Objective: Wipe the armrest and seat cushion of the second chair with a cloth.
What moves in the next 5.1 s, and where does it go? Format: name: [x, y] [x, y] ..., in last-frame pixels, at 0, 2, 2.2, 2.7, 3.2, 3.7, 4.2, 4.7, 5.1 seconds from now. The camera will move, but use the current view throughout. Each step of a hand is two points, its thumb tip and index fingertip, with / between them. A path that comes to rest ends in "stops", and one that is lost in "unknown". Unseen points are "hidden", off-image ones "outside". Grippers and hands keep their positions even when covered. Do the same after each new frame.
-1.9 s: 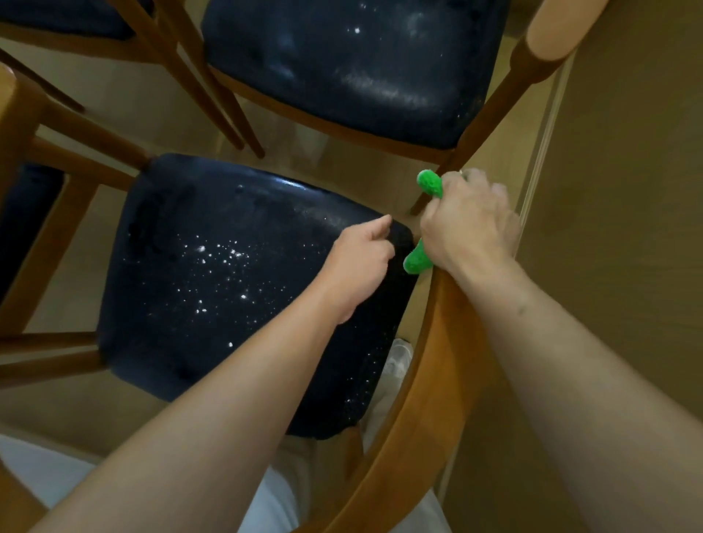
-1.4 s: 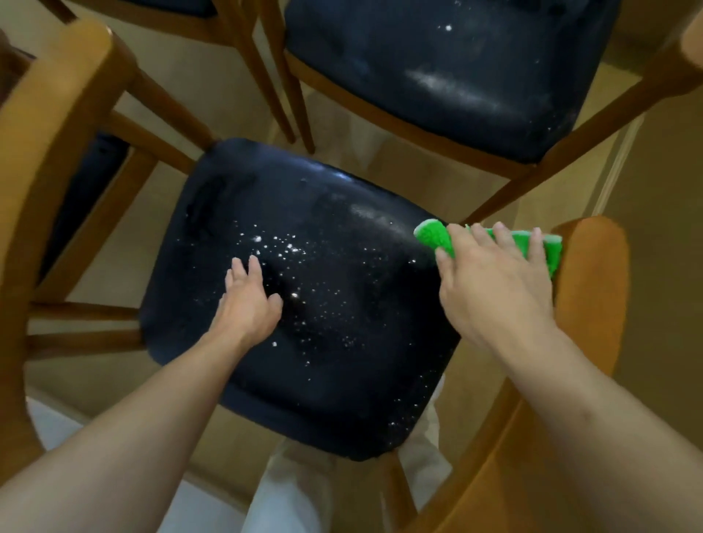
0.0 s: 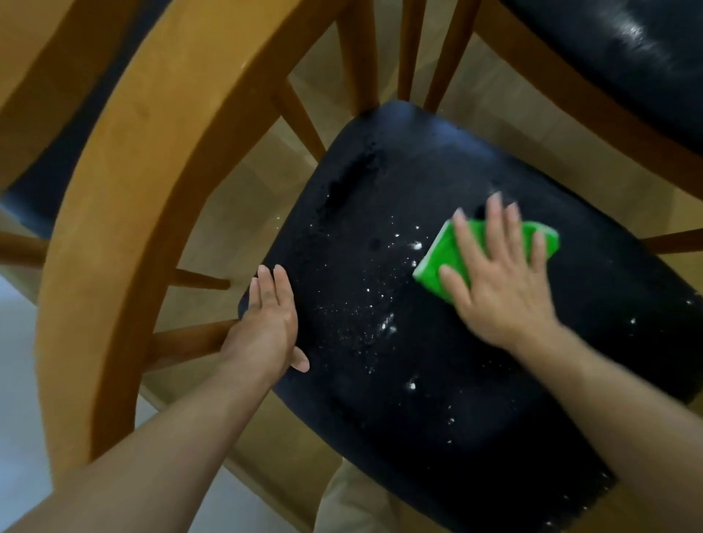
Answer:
green cleaning cloth: [483, 255] [424, 136] [359, 172] [387, 142] [331, 186] [308, 349] [296, 361] [267, 274] [369, 448]
left hand: [304, 366]/[270, 268] [296, 321]/[268, 261] [334, 358]/[271, 266] [342, 364]/[275, 264] [301, 353]/[268, 296] [263, 439]/[243, 367] [132, 369]/[0, 327] [151, 343]/[23, 294] [159, 340]/[29, 289]
right hand: [442, 268]/[459, 213] [391, 136]/[423, 92] [317, 188]/[333, 150] [344, 147]/[359, 121] [298, 198]/[305, 175] [302, 414]/[269, 371] [288, 404]/[262, 368] [236, 310]/[236, 266] [380, 490]/[348, 451]

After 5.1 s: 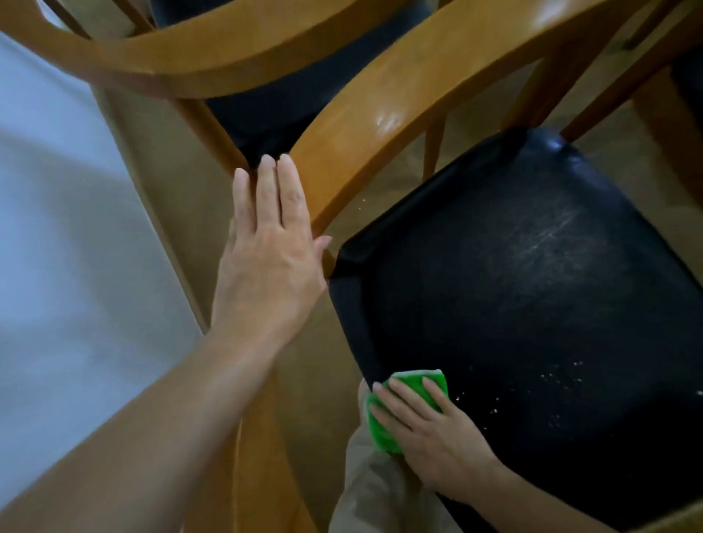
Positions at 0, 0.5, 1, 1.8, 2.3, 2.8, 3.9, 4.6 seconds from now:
green cleaning cloth: [405, 409] [449, 354] [622, 314] [610, 382] outside [605, 449] outside [653, 292]
left hand: [327, 230]/[281, 152] [327, 231]/[278, 149] [461, 310]/[444, 243] [449, 343]/[489, 270] [449, 346]/[485, 269] [451, 347]/[485, 267] [448, 352]/[485, 270] [447, 353]/[482, 276]
right hand: [406, 445]/[383, 405] [420, 377]/[425, 328] [582, 313]/[618, 280] [558, 372]/[619, 355] [696, 373]/outside [582, 418]/[647, 435] outside [636, 275]/[663, 258]

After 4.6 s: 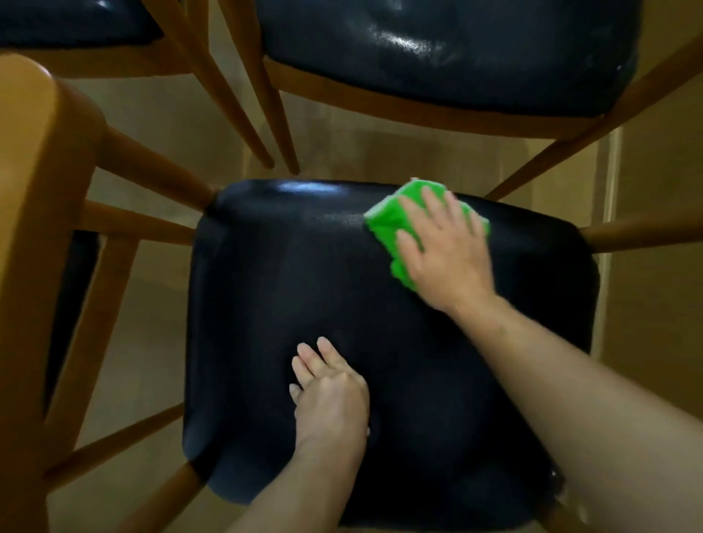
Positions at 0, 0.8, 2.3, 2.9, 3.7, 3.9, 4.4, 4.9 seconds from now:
green cleaning cloth: [423, 231] [559, 304] [577, 284] [563, 413] [498, 477] [478, 482] [428, 504] [411, 508]
left hand: [357, 426]/[312, 344] [368, 411]/[307, 334] [413, 347]/[405, 297] [418, 351]/[405, 296] [424, 354]/[408, 292] [425, 354]/[407, 292] [433, 349]/[408, 278] [436, 403]/[395, 330]
right hand: [400, 233]/[404, 198] [560, 283]/[596, 280] [601, 274]/[593, 291] [569, 390]/[583, 404] [475, 455]/[517, 489] [456, 453]/[501, 494] [444, 498]/[455, 516] [433, 499]/[435, 480]

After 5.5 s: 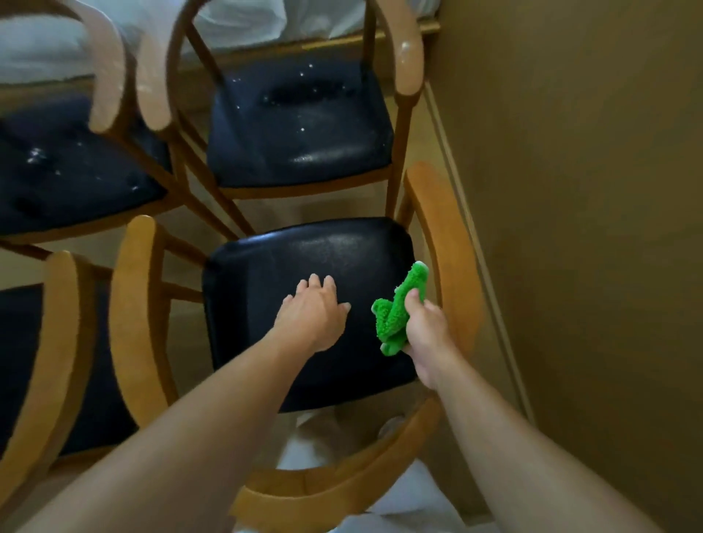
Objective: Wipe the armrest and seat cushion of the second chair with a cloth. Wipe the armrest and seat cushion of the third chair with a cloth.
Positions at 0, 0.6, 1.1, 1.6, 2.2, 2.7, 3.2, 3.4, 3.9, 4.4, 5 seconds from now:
green cleaning cloth: [399, 309] [505, 233] [529, 176] [481, 92] [443, 21] [397, 43] [402, 56] [403, 62] [402, 68] [384, 4] outside
left hand: [344, 299]/[328, 274] [525, 237]/[509, 235] [542, 181]/[533, 185] [500, 93]/[494, 88] [444, 16]/[456, 5] [430, 65]/[431, 58] [382, 98]/[386, 100] [384, 101]/[392, 108] [380, 100]/[392, 107] [377, 62]/[390, 79] [375, 45]/[389, 62]
right hand: [409, 285]/[392, 292] [524, 194]/[466, 218] [524, 143]/[488, 168] [467, 73]/[447, 105] [444, 37]/[424, 48] [408, 38]/[385, 34] [393, 67]/[377, 70] [398, 72]/[396, 83] [392, 75]/[391, 87] [377, 21]/[367, 0] outside

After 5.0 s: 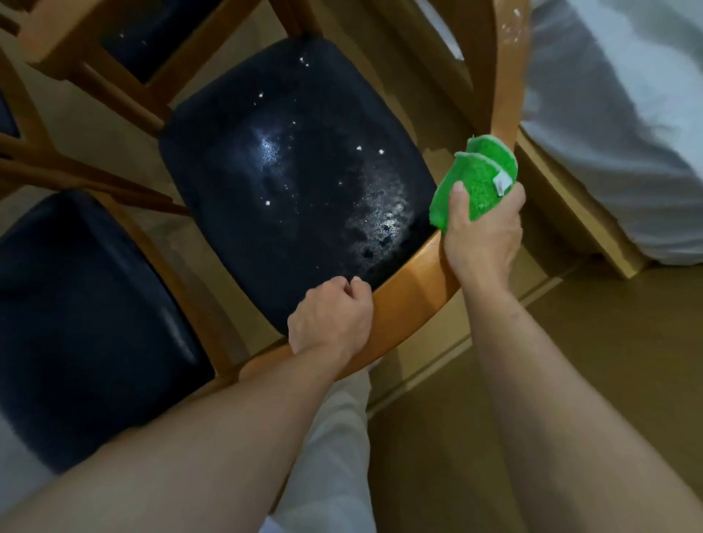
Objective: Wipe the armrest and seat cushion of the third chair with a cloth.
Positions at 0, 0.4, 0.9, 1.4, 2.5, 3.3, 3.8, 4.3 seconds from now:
green cleaning cloth: [475, 185] [435, 251] [463, 209] [488, 119] outside outside outside outside
left hand: [355, 273]/[353, 303] [354, 278]/[350, 308] [353, 281]/[357, 306] [353, 283]/[351, 311] [364, 256]/[373, 274] [450, 144]/[473, 171] [469, 9]/[485, 32] outside
right hand: [461, 182]/[509, 179] [415, 260]/[453, 261] [438, 218]/[485, 221] [468, 145]/[501, 124] outside outside outside outside

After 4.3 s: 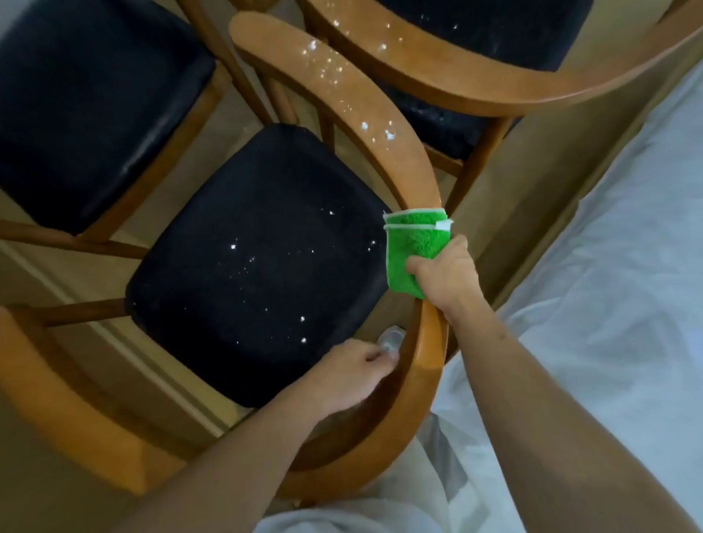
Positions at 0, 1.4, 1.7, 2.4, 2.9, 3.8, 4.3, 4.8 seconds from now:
green cleaning cloth: [416, 251] [362, 129] [351, 103] [295, 71] [277, 59] [297, 168] [304, 153] [247, 160]
left hand: [401, 353]/[387, 386] [212, 256]/[177, 253] [202, 255]/[156, 270] [215, 253]/[156, 264] [215, 253]/[159, 266] [214, 251]/[156, 264] [216, 253]/[152, 262] [216, 253]/[148, 260]
right hand: [408, 260]/[439, 244] [347, 141]/[394, 96] [322, 119]/[362, 72] [272, 69]/[302, 16] [260, 72]/[276, 7] [281, 181]/[291, 161] [290, 166]/[300, 142] [238, 173]/[235, 152]

